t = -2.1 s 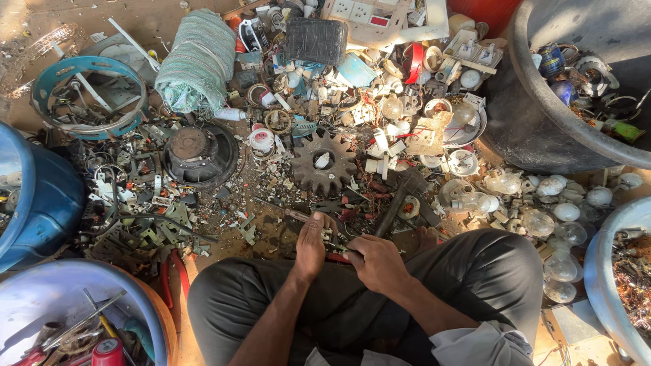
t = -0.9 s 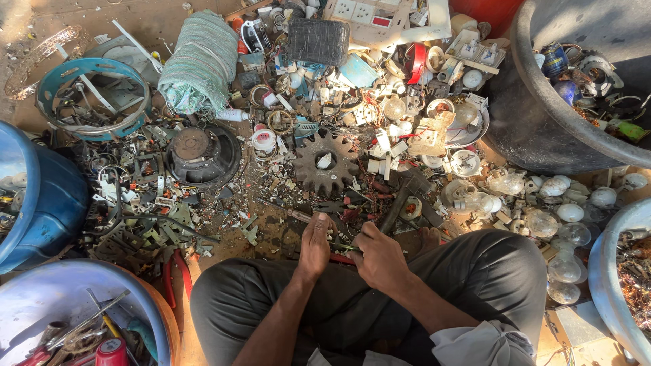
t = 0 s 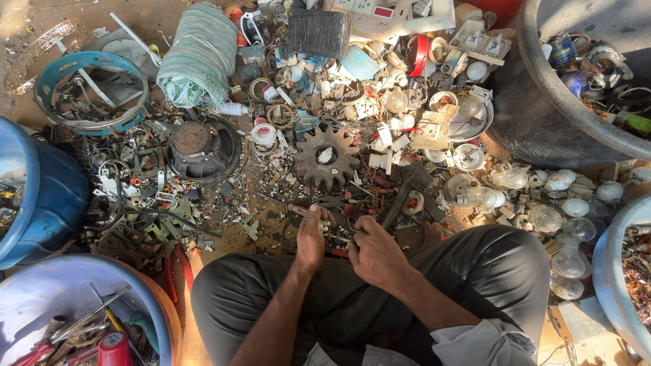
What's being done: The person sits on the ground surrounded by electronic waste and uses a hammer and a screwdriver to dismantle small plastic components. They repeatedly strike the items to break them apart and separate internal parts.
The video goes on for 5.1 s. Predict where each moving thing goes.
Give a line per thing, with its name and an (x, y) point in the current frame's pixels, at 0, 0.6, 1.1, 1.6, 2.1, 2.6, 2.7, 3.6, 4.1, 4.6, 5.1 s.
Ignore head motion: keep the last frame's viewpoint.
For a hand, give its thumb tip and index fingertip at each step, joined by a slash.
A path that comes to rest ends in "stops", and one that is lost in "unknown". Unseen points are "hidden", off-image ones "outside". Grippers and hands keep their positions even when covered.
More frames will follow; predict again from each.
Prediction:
small green-handled screwdriver: (344, 240) (344, 241) (348, 242) (348, 231) (356, 216) (359, 214) (362, 213) (337, 248) (334, 249) (339, 245) (342, 246)
small white plastic switch component: (324, 228) (323, 227) (327, 227) (325, 226) (336, 222) (337, 224) (338, 219) (326, 225) (313, 221) (320, 223) (327, 226)
left hand: (311, 207)/(326, 220) (310, 206)/(325, 221) (313, 206)/(328, 221) (321, 208)/(326, 211) (328, 208)/(336, 211) (334, 209)/(332, 217) (334, 213)/(335, 215) (317, 208)/(330, 215) (309, 206)/(316, 212) (316, 210)/(324, 214) (323, 213)/(333, 215)
right hand: (346, 248)/(354, 242) (353, 246)/(351, 238) (351, 247)/(352, 242) (359, 234)/(356, 224) (341, 225)/(341, 224) (342, 224)/(339, 218) (344, 222)/(341, 214) (328, 254)/(323, 236) (338, 262)/(331, 243) (342, 253)/(332, 234) (347, 254)/(338, 239)

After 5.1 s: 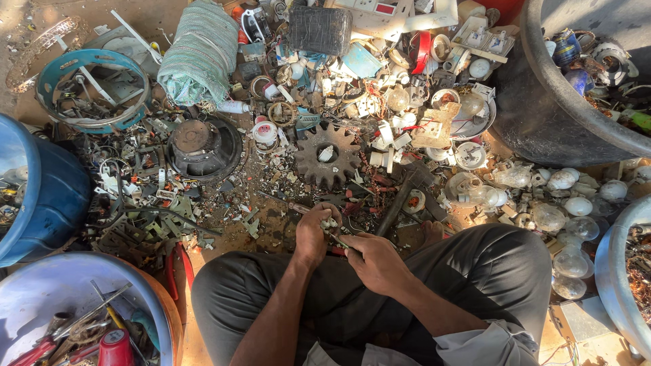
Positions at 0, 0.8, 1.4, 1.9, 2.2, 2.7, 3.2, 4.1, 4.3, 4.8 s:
right hand: (348, 252)/(340, 236) (344, 248)/(340, 243) (346, 253)/(340, 254) (341, 250)/(338, 238) (342, 251)/(339, 235) (345, 250)/(351, 246) (346, 247)/(355, 247) (347, 251)/(353, 241) (344, 249)/(351, 235) (348, 246)/(353, 233)

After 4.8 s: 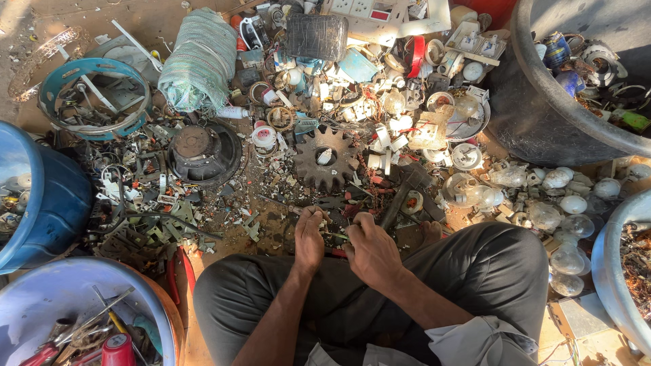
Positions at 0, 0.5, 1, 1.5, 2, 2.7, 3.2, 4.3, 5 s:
small green-handled screwdriver: (342, 236) (341, 234) (351, 233) (347, 235) (342, 237) (350, 222) (359, 209) stops
small white plastic switch component: (322, 225) (324, 223) (330, 224) (327, 222) (327, 221) (340, 224) (345, 212) (344, 221) (344, 223)
left hand: (316, 214)/(325, 219) (317, 213)/(326, 220) (318, 209)/(333, 212) (311, 208)/(329, 211) (313, 206)/(326, 213) (329, 209)/(337, 211) (336, 217)/(338, 213) (333, 214)/(343, 214) (332, 216)/(340, 218)
right hand: (347, 248)/(351, 235) (352, 245)/(352, 225) (357, 239)/(361, 226) (347, 242)/(342, 223) (349, 247)/(342, 228) (342, 229)/(345, 212) (350, 220)/(350, 215) (350, 223)/(354, 219) (350, 222)/(348, 217)

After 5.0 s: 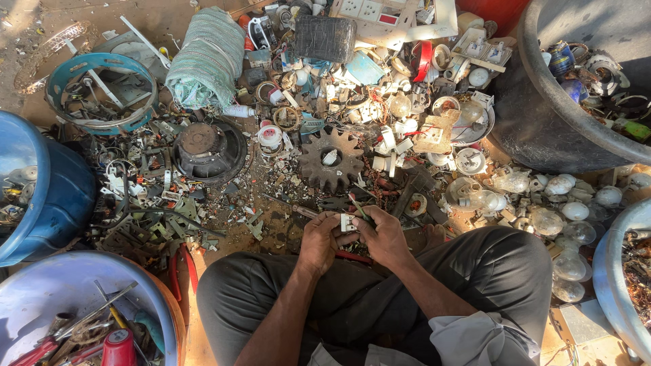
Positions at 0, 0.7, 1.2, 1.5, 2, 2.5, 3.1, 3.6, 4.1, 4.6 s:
small green-handled screwdriver: (363, 212) (352, 223) (348, 235) stops
small white plastic switch component: (348, 223) (338, 221) (332, 219) (333, 219) (331, 214) stops
left hand: (336, 215)/(344, 217) (327, 210)/(335, 213) (320, 209)/(328, 212) (321, 210)/(327, 214) (322, 209)/(326, 212) (320, 209)/(320, 210) stops
right hand: (354, 222)/(352, 217) (347, 234)/(344, 223) (346, 242)/(343, 222) (347, 243)/(344, 224) (351, 238)/(347, 224) (347, 238)/(340, 224) (341, 236)/(341, 217) (347, 238)/(350, 228) (348, 235)/(342, 233) (346, 240)/(350, 225)

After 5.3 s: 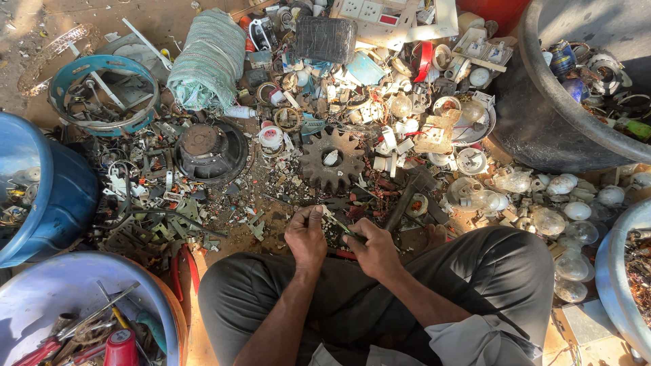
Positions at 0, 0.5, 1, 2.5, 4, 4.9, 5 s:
small green-handled screwdriver: (350, 232) (348, 230) (345, 230) (348, 230) (349, 227) (366, 207) (352, 219)
small white plastic switch component: (325, 212) (326, 212) (326, 214) (326, 213) (338, 224) (352, 223) (346, 225)
left hand: (318, 208)/(319, 211) (319, 208)/(319, 209) (319, 209)/(320, 210) (318, 209)/(319, 210) (328, 216)/(335, 221) (347, 220)/(353, 215) (343, 218)/(350, 213)
right hand: (343, 237)/(351, 230) (345, 234)/(348, 237) (347, 233)/(349, 245) (340, 242)/(358, 234) (344, 230)/(346, 222) (359, 222)/(357, 225) (352, 225)/(355, 221)

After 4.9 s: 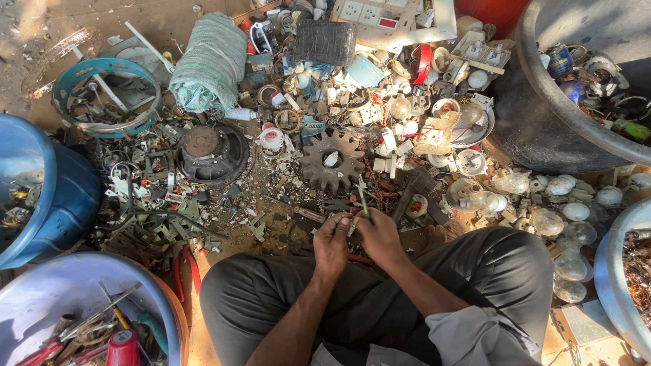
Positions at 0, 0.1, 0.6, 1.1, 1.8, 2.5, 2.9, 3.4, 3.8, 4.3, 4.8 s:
small green-handled screwdriver: (365, 206) (352, 219) (353, 227) (351, 222) (345, 242) (353, 215) (356, 225) (353, 234) (352, 234) (351, 233) (364, 206)
small white plastic switch component: (352, 223) (346, 225) (347, 228) hidden hidden hidden (323, 227) (333, 230) (334, 232) (336, 234) (307, 223)
left hand: (347, 220)/(353, 215) (343, 217)/(350, 212) (344, 218)/(351, 213) (331, 214)/(341, 225) (326, 217)/(342, 237) (319, 208)/(339, 232) (300, 203)/(326, 218) (315, 211)/(334, 220) (330, 219)/(342, 225) (321, 209)/(341, 226) (308, 207)/(311, 211)
right hand: (359, 221)/(357, 224) (351, 225)/(354, 220) (351, 235)/(353, 224) (349, 232)/(356, 235) (348, 251)/(354, 250) (351, 231)/(358, 242) (358, 239)/(363, 232) (344, 235)/(342, 225) (347, 240)/(349, 242) (346, 238)/(347, 234) (368, 207)/(363, 207)

